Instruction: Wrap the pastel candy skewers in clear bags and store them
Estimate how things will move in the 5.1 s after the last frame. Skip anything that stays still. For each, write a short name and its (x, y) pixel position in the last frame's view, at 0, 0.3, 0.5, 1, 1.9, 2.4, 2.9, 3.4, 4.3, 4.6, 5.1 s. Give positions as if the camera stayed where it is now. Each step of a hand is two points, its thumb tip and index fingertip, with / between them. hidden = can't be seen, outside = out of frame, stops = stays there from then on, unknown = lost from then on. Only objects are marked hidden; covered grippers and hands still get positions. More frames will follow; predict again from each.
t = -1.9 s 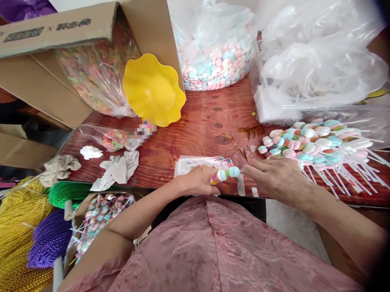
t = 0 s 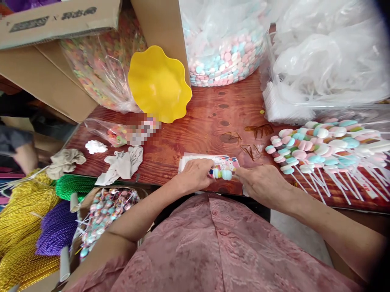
pastel candy skewer: (218, 174) (217, 174) (219, 175) (218, 178) (217, 174) (213, 181) (214, 181) (207, 172) (199, 176) (203, 164) (210, 166)
clear printed candy bag: (211, 173) (210, 174) (210, 176) (211, 179) (209, 174) (209, 181) (214, 181) (205, 173) (199, 176) (203, 164) (210, 168)
left hand: (213, 176)/(213, 172) (206, 177)/(209, 176) (207, 186)/(210, 185) (219, 194)/(224, 185) (223, 188)/(207, 174) (214, 196)/(213, 186) (219, 193)/(221, 178) (208, 188)/(205, 178) (220, 162)/(223, 166) (215, 149)/(214, 154) (213, 150)/(218, 156)
right hand: (242, 175)/(238, 178) (236, 172)/(234, 176) (242, 172)/(237, 174) (246, 176)/(240, 180) (241, 179)/(238, 183) (236, 183)/(235, 188) (224, 179)/(223, 184) (235, 168)/(232, 172) (231, 157)/(229, 164) (220, 150)/(217, 149) (214, 151)/(211, 153)

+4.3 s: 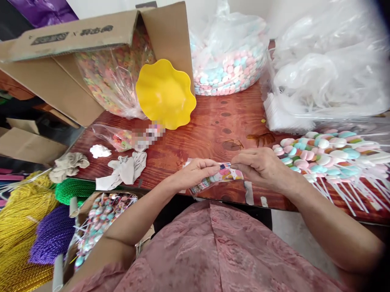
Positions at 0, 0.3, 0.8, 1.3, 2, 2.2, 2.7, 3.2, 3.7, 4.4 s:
pastel candy skewer: (205, 183) (209, 172) (215, 174) (206, 187) (197, 191) (207, 193) (195, 176) (206, 175) (197, 172) (200, 178)
clear printed candy bag: (205, 183) (209, 172) (215, 176) (205, 189) (196, 192) (206, 193) (195, 176) (205, 176) (196, 174) (199, 179)
left hand: (226, 170)/(229, 174) (220, 157)/(219, 162) (220, 159)/(223, 165) (219, 168)/(219, 178) (216, 182)/(209, 190) (219, 191)/(214, 199) (207, 162)/(208, 168) (217, 161)/(217, 165) (207, 161)/(205, 165) (211, 164)/(211, 169)
right hand: (236, 165)/(234, 172) (226, 159)/(222, 157) (220, 159)/(216, 161) (224, 167)/(213, 164) (220, 184)/(212, 179) (220, 186)/(219, 190) (235, 139)/(234, 141) (229, 145)/(230, 146) (248, 153)/(247, 155) (246, 144)/(241, 146)

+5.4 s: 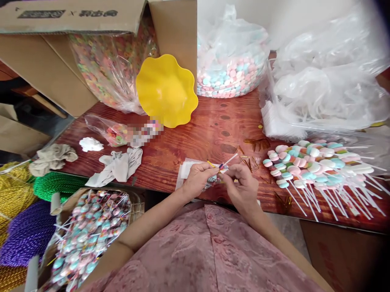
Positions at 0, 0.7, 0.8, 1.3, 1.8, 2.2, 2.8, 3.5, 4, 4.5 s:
pastel candy skewer: (211, 178) (201, 202) (199, 204) (205, 196) (212, 187) (173, 191) hidden hidden hidden hidden
clear printed candy bag: (210, 179) (200, 202) (198, 204) (205, 195) (212, 187) (173, 191) hidden hidden hidden hidden
gold twist tie: (213, 165) (219, 193) (218, 196) (217, 207) hidden hidden hidden hidden hidden hidden
clear printed candy bag: (192, 170) (192, 170) (192, 170) (192, 170) (192, 170) (192, 170) (192, 170) (192, 170) (192, 170) (213, 169)
left hand: (221, 169)/(219, 174) (219, 207)/(217, 206) (217, 214)/(216, 211) (203, 206)/(200, 201) (211, 174)/(212, 164) (174, 193)/(178, 191) (128, 225)/(131, 223) (216, 177)/(217, 180) (216, 176)/(217, 180) (209, 174)/(210, 178)
right hand: (222, 173)/(225, 169) (231, 205)/(219, 207) (229, 211)/(215, 210) (219, 204)/(218, 206) (208, 177)/(211, 184) (174, 187)/(178, 197) (211, 185)/(207, 185) (314, 194)/(314, 192) (336, 175)/(336, 176) (341, 178)/(339, 176)

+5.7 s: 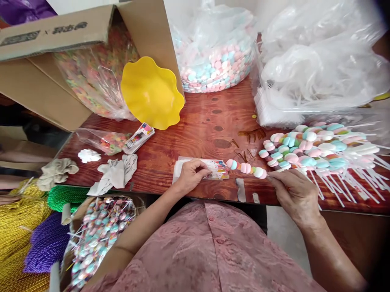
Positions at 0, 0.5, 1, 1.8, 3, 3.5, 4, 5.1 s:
pastel candy skewer: (246, 168) (246, 159) (247, 149) (221, 153) hidden hidden (231, 176) (227, 172)
clear printed candy bag: (206, 169) (211, 170) (205, 169) (206, 169) (207, 172) (215, 173) (207, 172) (211, 172)
left hand: (210, 170)/(206, 173) (211, 169)/(210, 171) (208, 173)/(211, 177) (210, 174)/(214, 175) (206, 167)/(208, 169) (213, 172)/(213, 172) stops

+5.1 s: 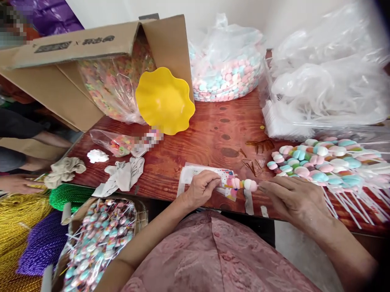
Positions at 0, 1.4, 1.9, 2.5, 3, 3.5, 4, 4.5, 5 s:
pastel candy skewer: (236, 183) (226, 186) (230, 187) (216, 189) (215, 175) (224, 182) (211, 194) (200, 194) (197, 203)
clear printed candy bag: (218, 182) (219, 183) (224, 187) (216, 189) (214, 175) (224, 183) (211, 195) (199, 195) (197, 203)
left hand: (221, 184)/(223, 182) (225, 188)/(221, 185) (232, 194)/(227, 193) (234, 181)/(234, 184) (226, 160)/(222, 163) (228, 169)/(228, 176) (227, 176)/(221, 183) (225, 186)/(220, 192) (218, 194)/(210, 201)
right hand: (268, 188)/(263, 192) (254, 196)/(251, 198) (252, 191)/(246, 194) (241, 177)/(241, 182) (234, 167)/(236, 158) (230, 171)/(223, 169) (232, 172)/(226, 166) (228, 176)/(230, 182) (224, 190)/(214, 190)

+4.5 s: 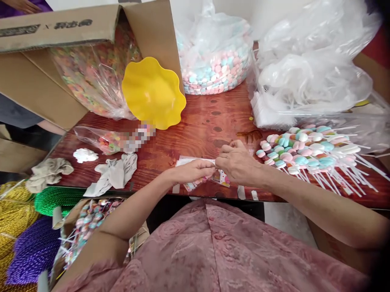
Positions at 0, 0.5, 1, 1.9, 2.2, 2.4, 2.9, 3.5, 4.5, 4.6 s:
pastel candy skewer: (195, 182) (193, 191) (194, 169) (207, 171) (205, 175) (203, 173) (204, 169) (200, 201) (217, 153) (207, 149)
clear printed candy bag: (194, 183) (192, 191) (194, 170) (207, 171) (204, 175) (202, 174) (204, 169) (199, 201) (217, 153) (207, 147)
gold twist tie: hidden hidden (236, 143) (216, 163) (211, 160) (205, 157) (216, 161) (219, 188) (212, 173) (211, 172)
left hand: (218, 173)/(214, 179) (212, 181)/(205, 188) (203, 165)/(202, 171) (217, 156)/(215, 161) (215, 159)/(214, 166) (212, 158)/(210, 167) (215, 160)/(215, 166) (219, 205)/(217, 202) (220, 183)/(224, 186) (216, 164)/(223, 161)
right hand: (221, 164)/(223, 169) (217, 177)/(209, 178) (241, 146)/(239, 151) (222, 161)/(213, 158) (217, 162)/(207, 158) (214, 164)/(207, 154) (214, 165)/(215, 167) (231, 201)/(218, 208) (220, 159)/(223, 166) (215, 165)/(219, 172)

